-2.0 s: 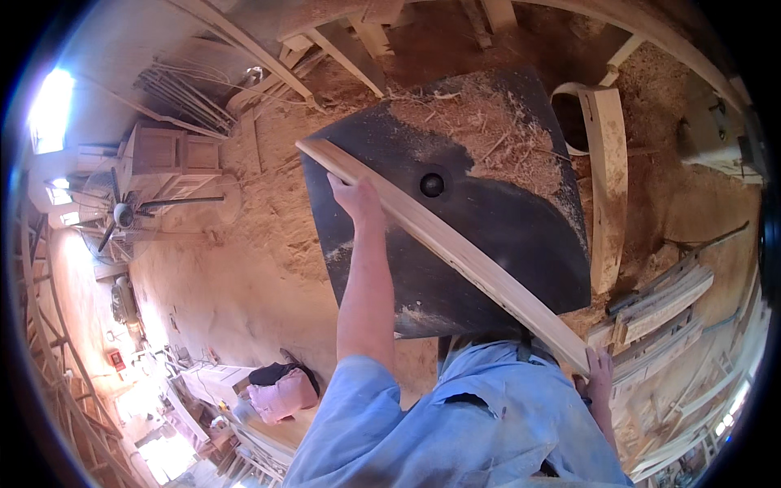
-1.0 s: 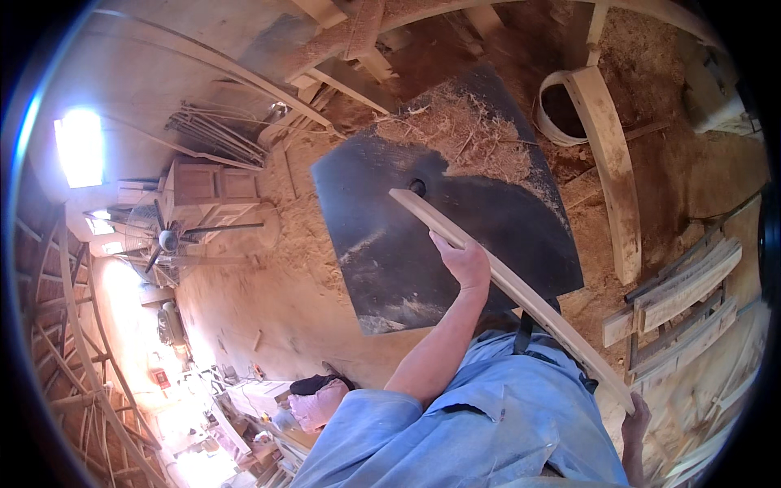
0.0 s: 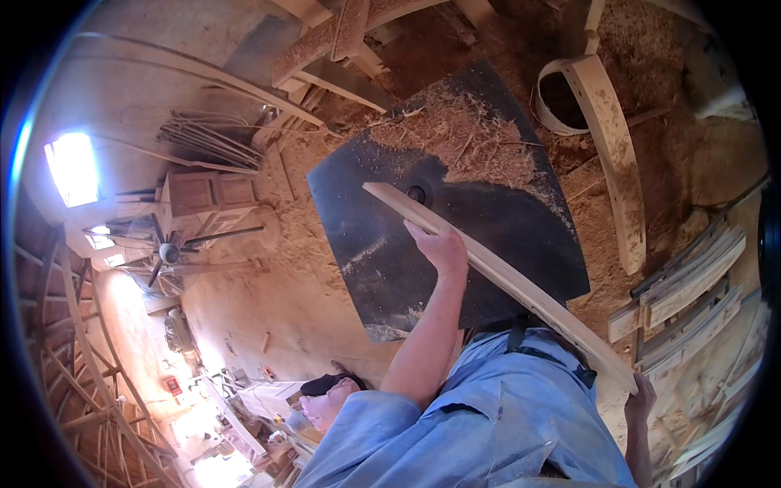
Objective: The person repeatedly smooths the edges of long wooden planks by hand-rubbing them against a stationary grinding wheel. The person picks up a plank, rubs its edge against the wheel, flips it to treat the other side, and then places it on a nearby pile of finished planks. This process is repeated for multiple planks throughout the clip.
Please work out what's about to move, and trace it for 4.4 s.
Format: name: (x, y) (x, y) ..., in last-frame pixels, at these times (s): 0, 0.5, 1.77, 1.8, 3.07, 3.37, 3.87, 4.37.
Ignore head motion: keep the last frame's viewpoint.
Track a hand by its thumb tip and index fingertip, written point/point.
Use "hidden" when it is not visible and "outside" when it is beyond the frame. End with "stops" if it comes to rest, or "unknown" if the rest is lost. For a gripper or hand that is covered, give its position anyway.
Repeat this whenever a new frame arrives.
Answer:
curved pale wooden plank: (503, 274) (468, 243) (377, 198) (375, 198) (355, 319) (393, 315) (620, 351) (714, 367)
left hand: (443, 224)/(407, 216) (384, 189)/(358, 183) (291, 172)/(287, 170) (289, 174)/(285, 173) (299, 349)/(303, 343) (281, 277)/(284, 268) (629, 259)/(637, 236) (633, 392)/(648, 356)
right hand: (636, 387)/(636, 375) (613, 348)/(617, 339) (527, 250)/(517, 236) (522, 247)/(512, 232) (453, 286)/(440, 276) (544, 331)/(541, 305) (563, 423)/(600, 413) (616, 406)/(639, 421)

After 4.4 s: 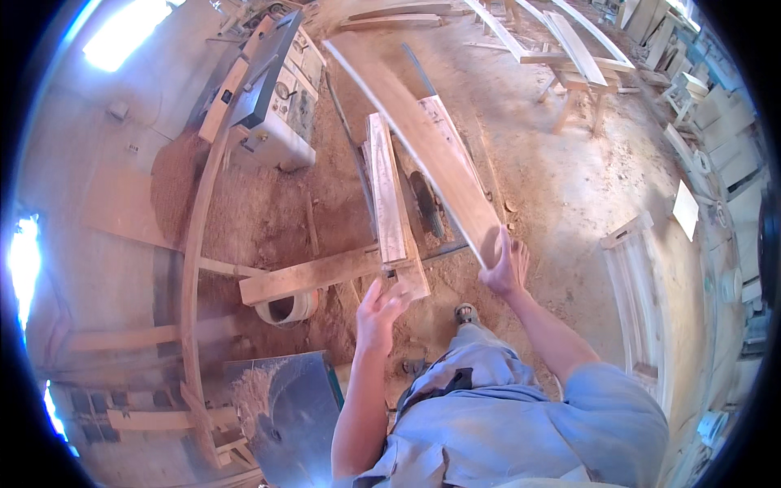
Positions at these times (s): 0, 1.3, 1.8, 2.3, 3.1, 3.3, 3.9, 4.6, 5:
curved pale wooden plank: (425, 144) (440, 159) stops
curved pale wooden plank: (386, 187) (385, 187) (393, 179) (347, 320) (330, 407) (324, 420) (322, 408) (355, 374) (343, 381)
left hand: (393, 300)/(375, 283) (448, 458)/(435, 459) (425, 399)/(422, 398) (338, 318)/(336, 316) (291, 435)/(289, 448) (280, 453)/(275, 462) (282, 440)/(279, 451) (305, 406)/(301, 425) (297, 414)/(294, 432)
right hand: (489, 272)/(506, 228) (384, 260)/(397, 228) (426, 250)/(426, 219) (478, 280)/(443, 290) (396, 319)/(379, 323) (391, 327)/(378, 329) (388, 296)/(376, 303) (436, 227)/(423, 234) (416, 242)/(405, 248)

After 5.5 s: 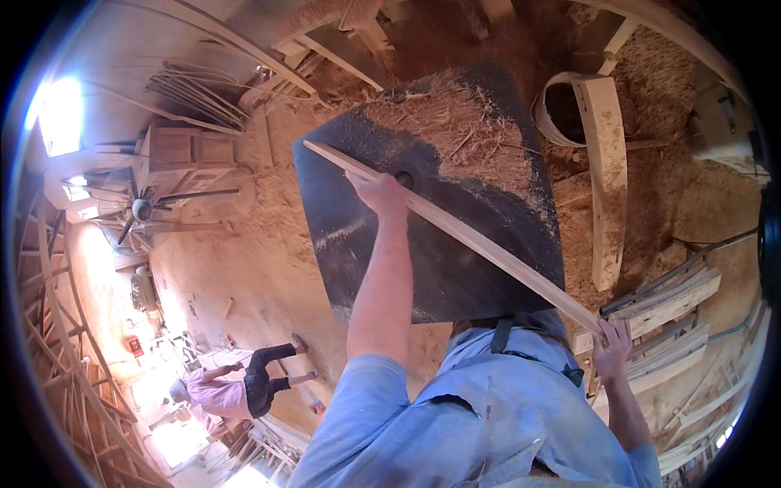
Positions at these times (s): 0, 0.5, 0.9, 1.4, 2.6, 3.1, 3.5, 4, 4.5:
curved pale wooden plank: (461, 232) (395, 195) (354, 204) (303, 267) (474, 272) (440, 234) (464, 249) (506, 286) (494, 270)
left hand: (381, 177)/(348, 169) (308, 160)/(287, 160) (265, 197)/(260, 201) (257, 289)/(254, 285) (415, 259)/(371, 252) (357, 176)/(327, 167) (389, 185)/(368, 168) (457, 239)/(416, 223) (429, 213)/(392, 198)
right hand: (599, 336)/(601, 322) (554, 263)/(547, 245) (474, 202)/(460, 188) (363, 231)/(350, 226) (595, 310)/(589, 306) (573, 341)/(578, 314) (591, 375)/(589, 352) (617, 401)/(617, 381) (616, 385)/(615, 365)

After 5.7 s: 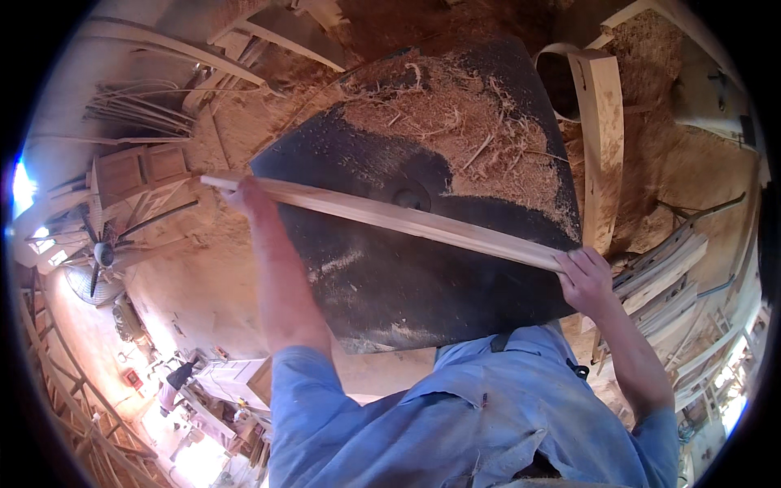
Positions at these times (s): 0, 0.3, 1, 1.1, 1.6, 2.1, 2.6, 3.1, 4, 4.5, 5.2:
curved pale wooden plank: (393, 217) (342, 215) (302, 315) (316, 319) (639, 225) (650, 350) (649, 342) (657, 332) stops
curved wooden plank with dark knots: (663, 273) (663, 273) (663, 273) (663, 273) (663, 273) (663, 273) (663, 273) (661, 277) (671, 333) (521, 243) (423, 224)
left hand: (248, 176)/(229, 174) (249, 208)/(232, 212) (249, 311)/(243, 309) (255, 306)/(240, 296) (551, 286)/(530, 218) (554, 297)/(539, 258) (515, 326)/(515, 293) (471, 334)/(474, 322) (659, 323)/(654, 285) (545, 281)/(532, 269) (314, 164)/(277, 163)
right hand: (565, 272)/(560, 255) (499, 235)/(487, 219) (427, 308)/(403, 277) (452, 326)/(424, 280) (591, 350)/(617, 322) (600, 375)/(614, 377) (600, 350)/(612, 362) (617, 285)/(633, 298) (624, 437)/(630, 397) (595, 372)/(613, 348) (576, 326)/(573, 301)

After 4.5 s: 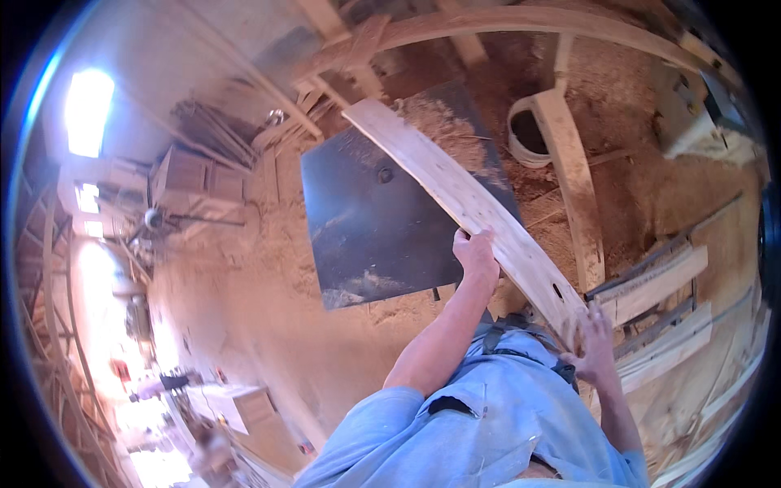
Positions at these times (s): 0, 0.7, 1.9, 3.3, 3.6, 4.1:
curved wooden plank with dark knots: (473, 207) (402, 195) (489, 258) (370, 179) (344, 204) (310, 276)
left hand: (490, 227)/(479, 220) (341, 155)/(319, 157) (453, 216)/(418, 210) (296, 169)/(289, 169) (271, 245)/(268, 243) (254, 344)/(256, 345)
right hand: (576, 349)/(587, 311) (534, 279)/(527, 256) (630, 369)/(627, 355) (481, 202)/(468, 185) (422, 169)/(414, 164) (370, 219)/(362, 219)

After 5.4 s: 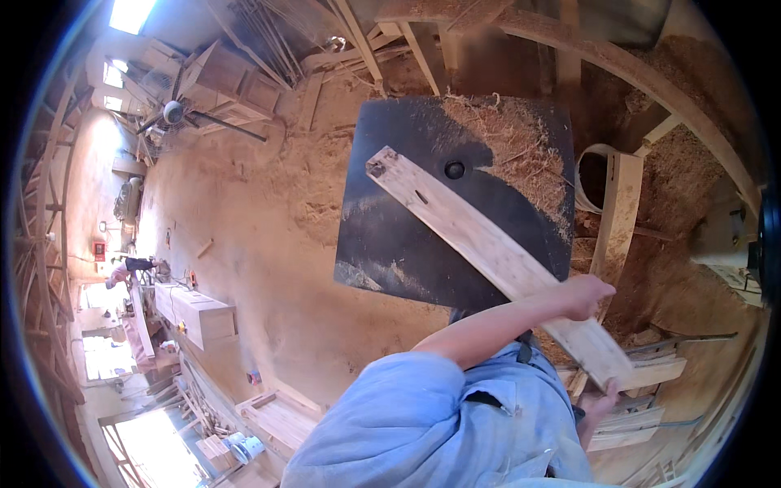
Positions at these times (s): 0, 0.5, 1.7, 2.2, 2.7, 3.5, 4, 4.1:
curved wooden plank with dark knots: (494, 254) (473, 231) (517, 301) (516, 305) (510, 281) (478, 206) (422, 168) (412, 170)
left hand: (590, 306)/(606, 291) (434, 183)/(406, 170) (504, 256)/(472, 231) (509, 260)/(474, 237) (491, 231)/(468, 205) (417, 140)/(398, 121) (338, 125)/(330, 121) (321, 134)/(315, 132)
right hand: (617, 379)/(613, 369) (584, 381)/(578, 383) (577, 445)/(585, 433) (576, 448)/(583, 435) (578, 434)/(586, 420) (572, 341)/(576, 321) (537, 239)/(531, 217) (522, 222)/(515, 201)

